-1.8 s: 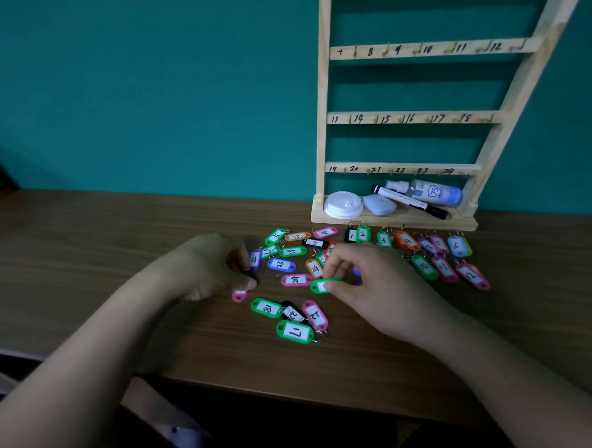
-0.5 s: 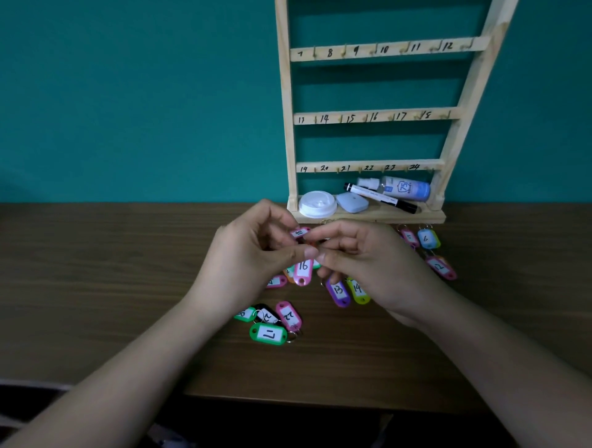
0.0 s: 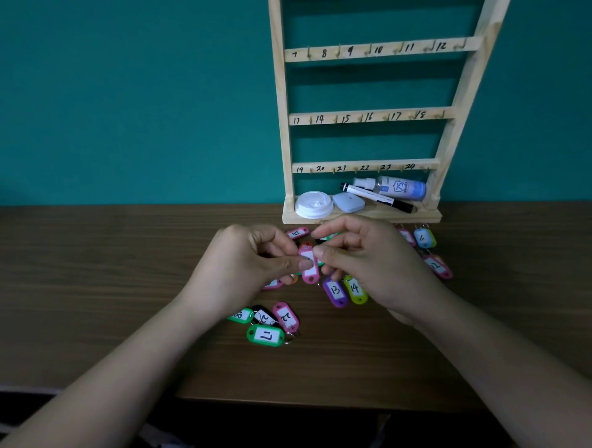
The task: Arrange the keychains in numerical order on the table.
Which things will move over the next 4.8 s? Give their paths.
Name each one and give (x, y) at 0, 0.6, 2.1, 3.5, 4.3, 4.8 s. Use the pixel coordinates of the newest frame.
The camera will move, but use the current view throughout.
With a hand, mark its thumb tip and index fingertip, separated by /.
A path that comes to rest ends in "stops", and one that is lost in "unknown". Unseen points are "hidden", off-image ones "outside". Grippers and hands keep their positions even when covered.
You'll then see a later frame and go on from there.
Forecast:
pink key tag 16: (309, 264) (300, 243) (317, 260) (406, 290) (406, 290) hidden
green key tag 16: (323, 242) (307, 228) hidden hidden hidden hidden
left hand: (309, 265)/(295, 261) (294, 240)/(288, 242) (307, 262)/(302, 263) (255, 236)/(256, 241) (240, 256)/(234, 250) (236, 261)/(228, 252)
right hand: (319, 251)/(317, 237) (314, 241)/(311, 242) (324, 260)/(325, 252) (381, 260)/(382, 264) (300, 283)/(293, 280) (304, 278)/(296, 275)

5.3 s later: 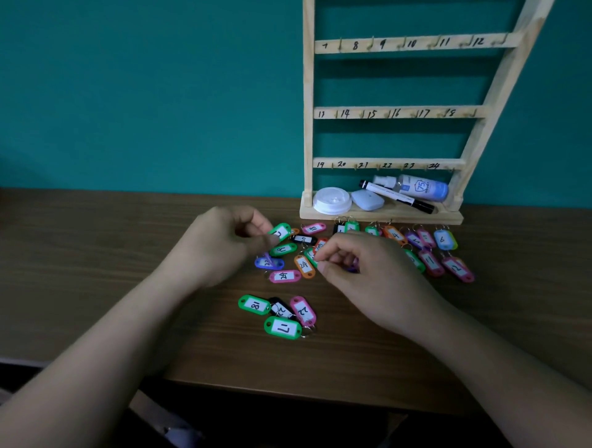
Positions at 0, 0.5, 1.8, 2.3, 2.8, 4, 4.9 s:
green key tag 17: (279, 234) (312, 248) (342, 271) (342, 263) (344, 248) hidden hidden
green key tag 17: (283, 327) (283, 327) (292, 328) (310, 267) (334, 253) (360, 259) (453, 296)
purple key tag 21: (265, 257) (295, 279) stops
left hand: (277, 240)/(268, 240) (307, 253)/(300, 254) (293, 336)/(294, 311) (316, 264)/(307, 262) (332, 249)/(316, 237) (351, 254)/(340, 245) (338, 245)/(327, 242)
right hand: (322, 266)/(316, 264) (321, 270)/(317, 264) (337, 254)/(339, 247) (340, 249)/(351, 239) (347, 243)/(358, 230) (362, 250)/(363, 244) (449, 285)/(448, 281)

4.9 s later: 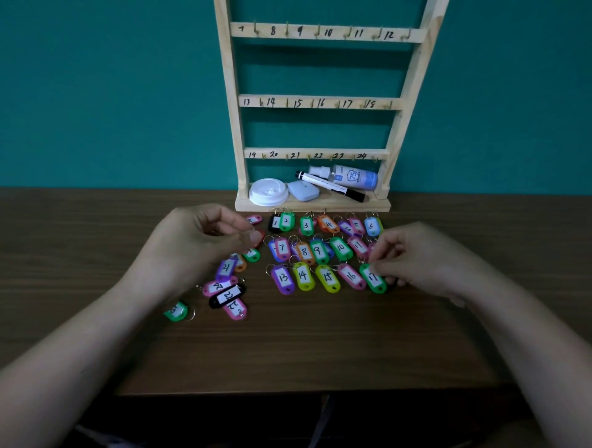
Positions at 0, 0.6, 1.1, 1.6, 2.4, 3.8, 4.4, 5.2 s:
pink key tag 18: (253, 219) (253, 219) (253, 219) (253, 219) (253, 219) (228, 203) (246, 239) (257, 241)
purple key tag 21: (226, 269) (226, 269) (220, 269) (201, 267) stops
black key tag 22: (227, 296) (227, 296) (227, 296) (226, 299) (212, 298) stops
pink key tag 22: (234, 309) (234, 309) (234, 309) (234, 309) (217, 323) (229, 327) stops
left hand: (260, 235)/(251, 233) (209, 220)/(210, 220) (230, 265)/(219, 233) (213, 258)/(203, 229) (232, 224)/(236, 211) (219, 205)/(211, 203) (217, 214)/(220, 211) (184, 224)/(178, 226)
right hand: (372, 268)/(370, 264) (320, 249)/(316, 248) (245, 280)/(226, 274) (232, 295)/(230, 288) (218, 323)/(217, 275) (260, 234)/(262, 218) (258, 240)/(255, 244) (267, 242)/(264, 247)

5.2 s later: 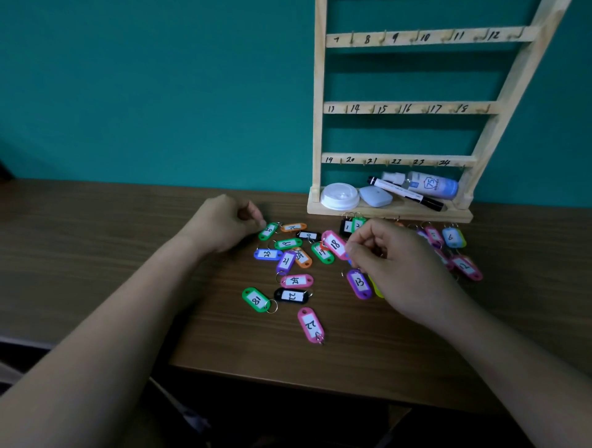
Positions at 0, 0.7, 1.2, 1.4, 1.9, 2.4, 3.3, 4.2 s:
green key tag 18: (256, 299) (256, 299) (257, 291) (282, 251) (343, 244) (350, 237) (403, 246) (491, 299)
pink key tag 18: (336, 245) (336, 252) (335, 248) (337, 243) (353, 228) (358, 240) hidden hidden
left hand: (263, 224)/(257, 225) (259, 288)/(267, 276) (252, 284)/(256, 280) (278, 256)/(271, 246) (339, 248)/(332, 245) (343, 239)/(345, 240) (349, 248)/(341, 246) (353, 254)/(343, 258)
right hand: (348, 246)/(347, 251) (349, 254)/(348, 259) (347, 249)/(346, 256) (350, 246)/(347, 254) (364, 239)/(358, 244) (364, 241)/(358, 251) (407, 243)/(402, 234) (487, 292)/(491, 296)

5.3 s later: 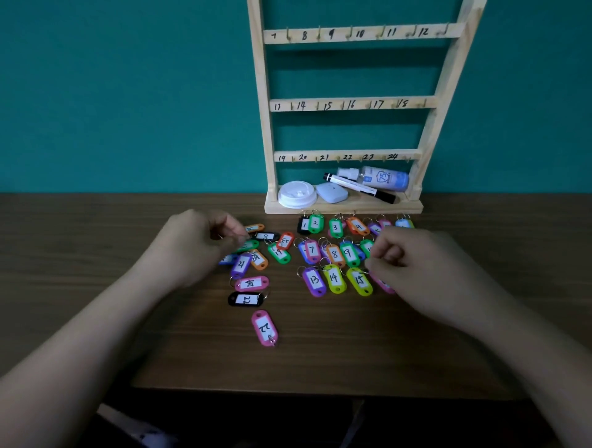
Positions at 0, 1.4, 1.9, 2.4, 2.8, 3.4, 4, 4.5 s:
green key tag 19: (246, 246) (245, 249) (265, 248) (289, 246) (293, 250) (294, 249) (306, 278) (319, 315)
green key tag 19: (279, 253) (270, 259) (286, 237) (299, 231) (297, 236) (302, 246) hidden hidden
left hand: (241, 241)/(243, 239) (238, 250)/(235, 243) (260, 247)/(261, 243) (285, 249)/(273, 227) (289, 244)/(278, 226) (295, 239)/(284, 225) (300, 271)/(290, 258) (306, 288)/(311, 287)
right hand: (366, 261)/(369, 264) (277, 253)/(279, 246) (294, 238)/(292, 236) (309, 237)/(309, 232) (305, 247)/(305, 241) (307, 247)/(307, 244) (315, 274)/(318, 271) (323, 306)/(330, 307)

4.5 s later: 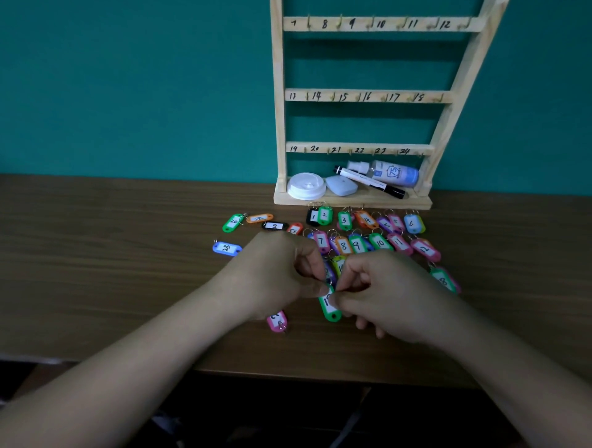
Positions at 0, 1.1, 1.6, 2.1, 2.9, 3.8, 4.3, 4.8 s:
green key tag 20: (233, 223) hidden (237, 218) (234, 216) (294, 195) (318, 222) (315, 236) (321, 246)
black key tag 20: (274, 225) (274, 225) (274, 225) (274, 225) (275, 226) (299, 238) (302, 233) (312, 237)
left hand: (317, 278)/(323, 276) (243, 216)/(241, 216) (242, 218)/(230, 219) (236, 216)/(224, 216) (272, 221)/(276, 214) (296, 242)/(290, 233) (303, 238)/(292, 215) (307, 230)/(302, 218)
right hand: (333, 296)/(340, 296) (302, 242)/(304, 245) (272, 254)/(274, 257) (276, 242)/(275, 245) (299, 199)/(297, 204) (325, 222)/(321, 218) (319, 237)/(312, 231) (323, 236)/(316, 227)

